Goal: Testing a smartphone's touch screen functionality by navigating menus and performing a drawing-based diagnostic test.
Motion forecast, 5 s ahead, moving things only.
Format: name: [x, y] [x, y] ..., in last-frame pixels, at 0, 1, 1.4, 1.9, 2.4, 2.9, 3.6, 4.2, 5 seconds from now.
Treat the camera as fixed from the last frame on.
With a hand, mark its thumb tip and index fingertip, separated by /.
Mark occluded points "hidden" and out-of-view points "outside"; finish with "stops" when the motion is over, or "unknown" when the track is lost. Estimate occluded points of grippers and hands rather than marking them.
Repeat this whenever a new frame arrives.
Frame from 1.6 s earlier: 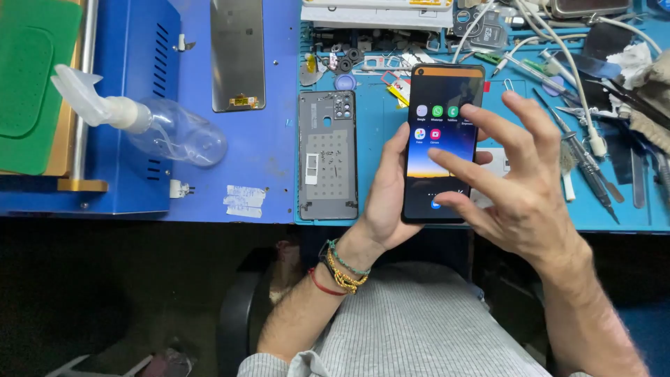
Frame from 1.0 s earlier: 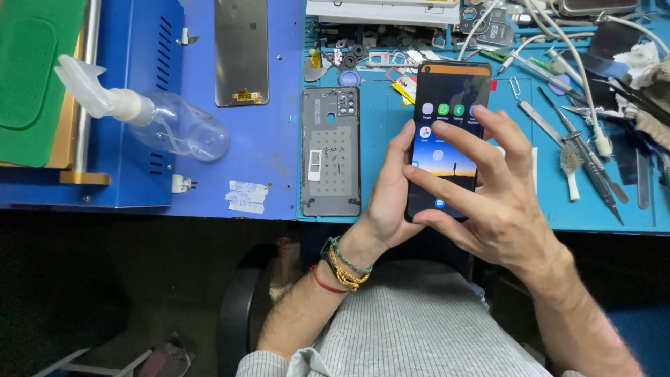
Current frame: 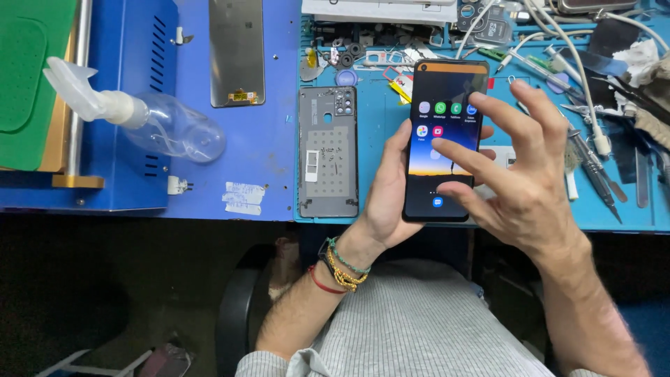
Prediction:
black touchscreen smartphone: [445, 140] [445, 142] [444, 141] [444, 140] [446, 140] [447, 142] [453, 145] [431, 151] [435, 151]
left hand: [410, 122]/[470, 119] [411, 121]/[476, 118] [411, 122]/[466, 115] [409, 122]/[475, 120] [412, 122]/[472, 119] [412, 120]/[481, 121] [411, 119]/[492, 125] [397, 127]/[467, 135] [402, 126]/[469, 134]
right hand: [442, 191]/[439, 142] [457, 198]/[455, 160] [446, 172]/[443, 127] [459, 191]/[458, 163] [460, 172]/[457, 131] [527, 154]/[533, 126] [527, 139]/[524, 139] [498, 137]/[491, 152] [501, 135]/[496, 155]

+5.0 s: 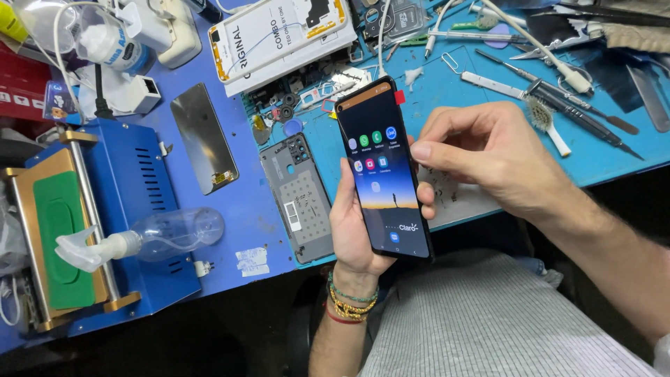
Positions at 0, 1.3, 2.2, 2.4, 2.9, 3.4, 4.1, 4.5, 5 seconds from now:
left hand: [343, 159]/[412, 139] [343, 155]/[414, 145] [332, 152]/[409, 144] [336, 160]/[413, 154] [340, 154]/[398, 146] [336, 158]/[395, 141] [335, 158]/[412, 156] [334, 158]/[410, 154] [335, 160]/[390, 139]
right hand: [411, 152]/[420, 169] [414, 142]/[417, 157] [410, 139]/[409, 150] [406, 151]/[407, 160] [404, 143]/[411, 155] stops

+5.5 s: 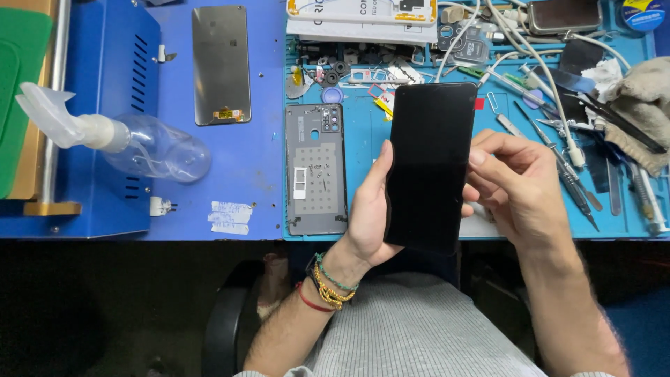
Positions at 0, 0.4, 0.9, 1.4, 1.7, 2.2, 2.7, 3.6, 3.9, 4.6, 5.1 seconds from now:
left hand: [387, 143]/[466, 161] [391, 143]/[449, 143] [392, 142]/[460, 156] [400, 146]/[455, 158] [399, 146]/[466, 144] [395, 146]/[463, 150] [395, 145]/[464, 147] [395, 144]/[463, 144] stops
right hand: [470, 157]/[464, 161] [473, 155]/[466, 159] [517, 164]/[514, 155] [442, 200]/[455, 135] [474, 167]/[484, 144] [441, 228]/[435, 187] [461, 224]/[443, 186] [465, 243]/[449, 211] [489, 200]/[515, 162] [497, 183]/[507, 166] [494, 178]/[504, 161]

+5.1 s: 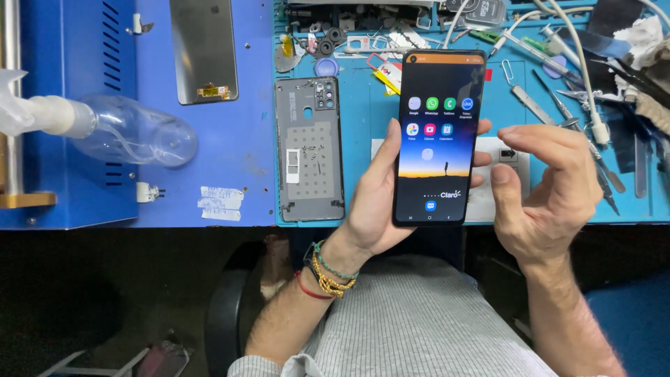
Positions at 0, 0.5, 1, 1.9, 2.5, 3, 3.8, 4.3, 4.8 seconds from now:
left hand: [395, 120]/[472, 117] [399, 121]/[470, 110] [400, 119]/[471, 110] [395, 121]/[476, 119] [397, 124]/[463, 127] [397, 120]/[471, 115] [396, 119]/[465, 106] stops
right hand: [503, 160]/[514, 140] [496, 162]/[510, 140] [496, 160]/[507, 138] [489, 164]/[503, 141] [458, 194]/[458, 116] [518, 158]/[506, 164] [496, 150]/[491, 156] [493, 148]/[488, 154] [494, 155]/[489, 158]

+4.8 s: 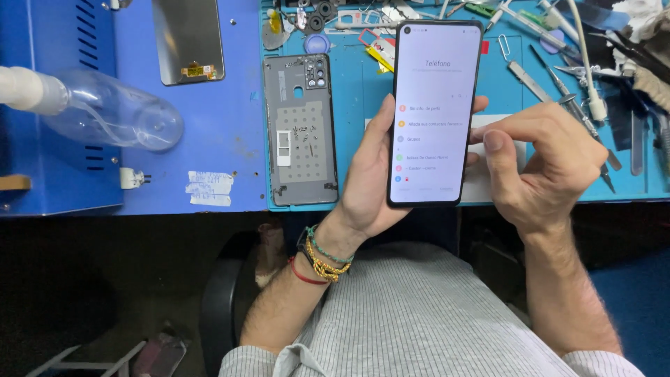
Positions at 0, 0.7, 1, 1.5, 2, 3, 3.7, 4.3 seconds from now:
left hand: [392, 97]/[460, 79] [386, 96]/[467, 89] stops
right hand: [492, 129]/[488, 134] [415, 236]/[417, 190] [436, 237]/[450, 192] [479, 158]/[483, 155] [471, 165]/[479, 153] [448, 199]/[450, 157] [455, 194]/[454, 156] [488, 147]/[488, 161]

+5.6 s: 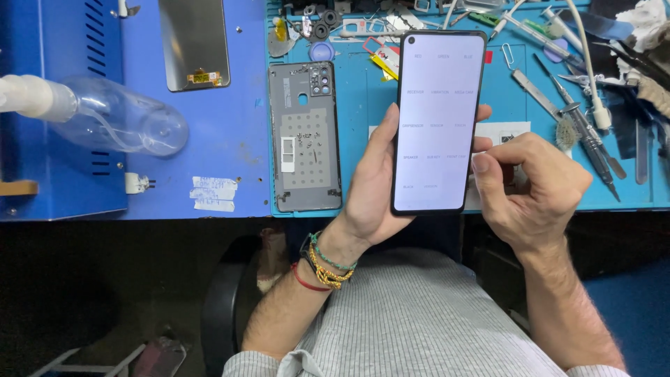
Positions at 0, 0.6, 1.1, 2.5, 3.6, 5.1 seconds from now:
left hand: [396, 105]/[475, 101] [396, 106]/[470, 94] [395, 106]/[468, 94] [398, 111]/[456, 99] [398, 110]/[456, 97] [398, 105]/[466, 91]
right hand: [482, 149]/[487, 164] [482, 161]/[489, 134] [487, 155]/[496, 125] [416, 116]/[418, 43] [454, 95]/[450, 49] [474, 132]/[475, 84]

